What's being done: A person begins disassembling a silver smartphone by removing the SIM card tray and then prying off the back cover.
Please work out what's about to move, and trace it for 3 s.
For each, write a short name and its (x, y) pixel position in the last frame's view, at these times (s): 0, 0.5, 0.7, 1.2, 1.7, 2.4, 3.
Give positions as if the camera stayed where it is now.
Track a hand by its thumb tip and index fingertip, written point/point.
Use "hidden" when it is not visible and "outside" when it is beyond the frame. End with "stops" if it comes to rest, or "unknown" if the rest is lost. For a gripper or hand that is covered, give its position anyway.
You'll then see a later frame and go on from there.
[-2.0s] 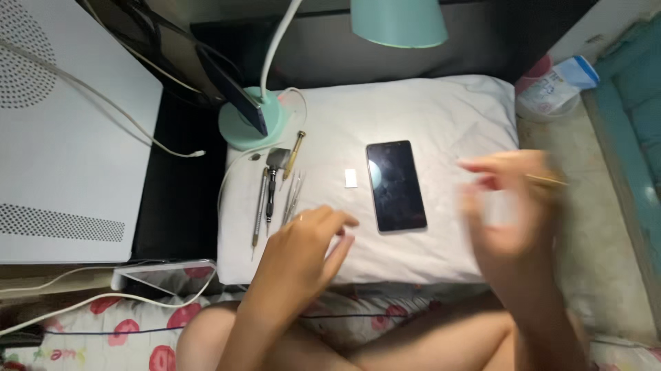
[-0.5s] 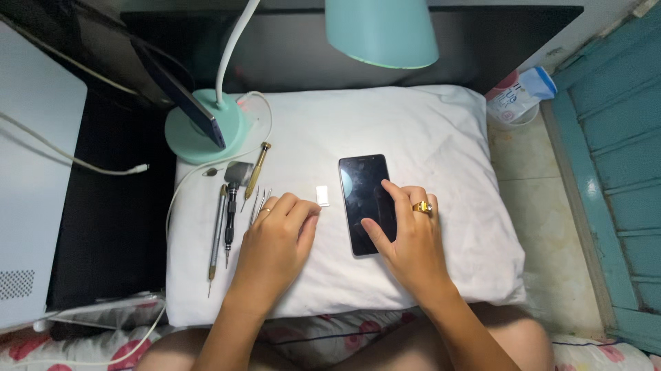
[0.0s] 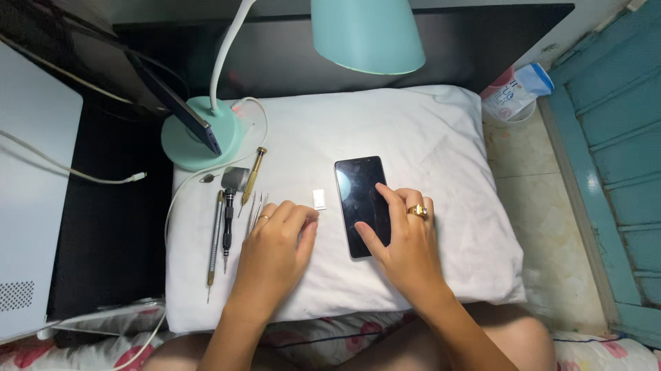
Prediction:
silver smartphone: (365, 206) (365, 206) (365, 208) (365, 208) (372, 202) (392, 209) (371, 216)
left hand: (315, 231)/(317, 226) (316, 232)/(313, 232) (317, 233)/(314, 232) (360, 249)/(347, 240) (365, 248)/(348, 211) (368, 251)/(370, 235) (349, 249)/(339, 229)
right hand: (360, 228)/(381, 192) (360, 229)/(380, 193) (362, 229)/(381, 193) (380, 219)/(386, 182) (387, 213)/(396, 172) (394, 203)/(360, 193) (389, 195)/(358, 192)

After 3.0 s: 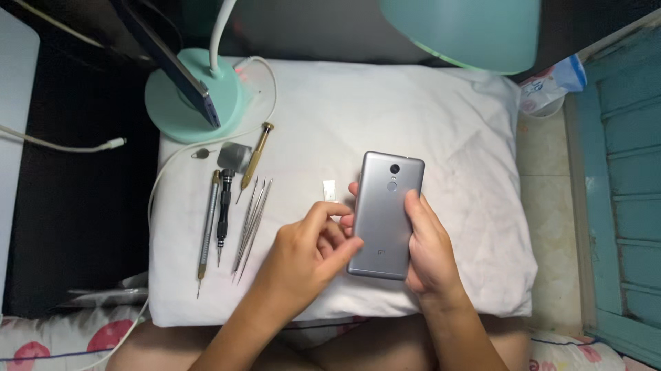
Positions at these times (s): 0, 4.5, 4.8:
silver smartphone: (386, 215) (369, 232) (374, 228)
right hand: (411, 195)/(372, 183) (405, 210)/(381, 184) (408, 205)/(381, 186)

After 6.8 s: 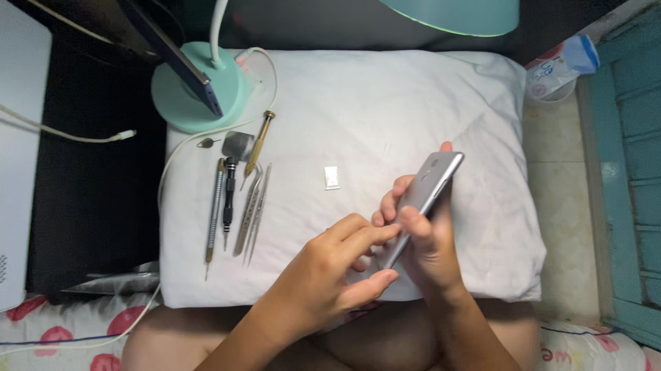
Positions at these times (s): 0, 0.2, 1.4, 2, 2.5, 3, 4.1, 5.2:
silver smartphone: (421, 209) (420, 212) (396, 220) (401, 226) (395, 225) stops
square metal pry tool: (238, 145) (238, 145) (301, 189) (387, 243) (406, 247) (408, 252) (403, 253) (408, 264)
left hand: (393, 282)/(399, 236) (389, 282)/(396, 238) (280, 197)/(291, 184) (380, 254)/(382, 243) (397, 249)/(405, 248) (399, 255)/(407, 252) (400, 258)/(401, 248) (405, 258)/(402, 247)
right hand: (403, 211)/(444, 149) (428, 200)/(440, 156) (432, 194)/(434, 178) (477, 237)/(470, 232) (478, 251)/(456, 230) (477, 252)/(454, 233) (476, 255)/(455, 236) (445, 253)/(446, 242)

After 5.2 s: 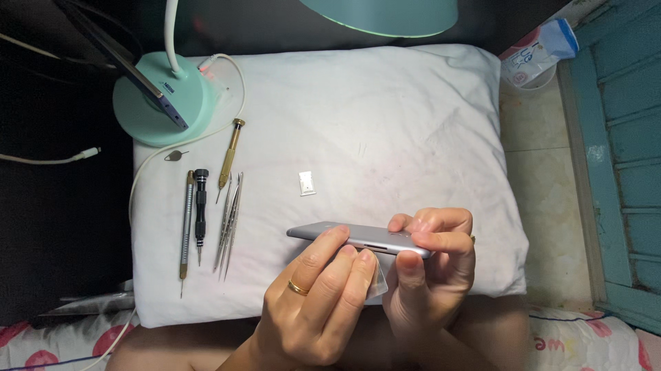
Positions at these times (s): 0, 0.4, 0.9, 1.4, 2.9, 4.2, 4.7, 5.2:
silver smartphone: (360, 238) (358, 236) (362, 233) (359, 234) (366, 213) (356, 237) (366, 220) (378, 208)
square metal pry tool: (376, 276) (369, 270) (361, 261) (371, 267) (314, 232) (350, 266) (315, 238) (260, 205)
left hand: (371, 271)/(369, 260) (366, 263)/(362, 256) (360, 258)/(354, 246) (369, 260)/(362, 250) (306, 222)/(309, 231) (344, 253)/(342, 249) (305, 229)/(307, 235) (271, 218)/(267, 212)
right hand: (411, 264)/(415, 250) (406, 253)/(414, 247) (410, 245)/(417, 238) (405, 248)/(413, 242) (438, 204)/(437, 216) (392, 251)/(397, 242) (420, 216)/(421, 218) (441, 178)/(431, 186)

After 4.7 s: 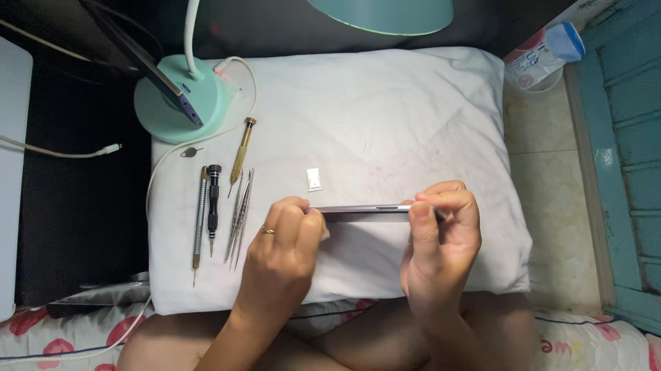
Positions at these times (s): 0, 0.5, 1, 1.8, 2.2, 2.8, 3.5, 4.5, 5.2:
silver smartphone: (372, 212) (384, 203) (373, 208) (371, 219) (367, 221) (366, 220) (356, 214) stops
square metal pry tool: (323, 230) (271, 198) (261, 216) stops
left hand: (314, 220)/(315, 227) (281, 210)/(277, 205) (359, 244)/(365, 204) (350, 244)/(356, 186) (348, 245)/(358, 187) (348, 241)/(356, 183) (335, 226)/(338, 174) (324, 212)/(333, 205) (323, 223)/(343, 195)
right hand: (424, 208)/(425, 211) (445, 174)/(436, 182) (412, 167)/(421, 153) (368, 183)/(373, 149) (362, 191)/(370, 151) (363, 190)/(372, 152) (341, 240)/(352, 152) (350, 248)/(351, 163) (355, 249)/(353, 158)

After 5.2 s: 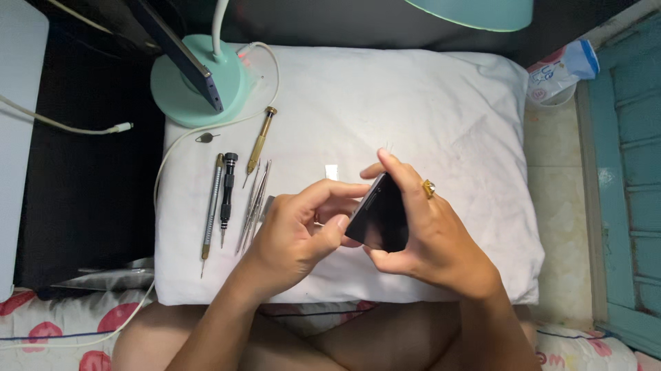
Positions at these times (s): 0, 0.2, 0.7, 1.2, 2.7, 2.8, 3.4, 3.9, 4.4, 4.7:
silver smartphone: (383, 217) (394, 211) (390, 219) (386, 224) (409, 197) (415, 199) (422, 201) (427, 207) (426, 212) (431, 202)
left hand: (349, 223)/(369, 195) (352, 232)/(375, 195) (354, 231)/(374, 201) (352, 223)/(362, 205) (349, 224)/(360, 208) (361, 229)/(368, 217) (360, 235)/(365, 233) (373, 245)/(383, 235) (386, 257)/(404, 227) (376, 253)/(400, 211)
right hand: (371, 250)/(382, 157) (376, 243)/(387, 155) (376, 245)/(382, 172) (375, 246)/(369, 183) (443, 176)/(459, 152) (446, 168)/(463, 149) (445, 169)/(468, 152) (461, 166)/(473, 159) (468, 163)/(464, 164) (469, 163)/(465, 164)

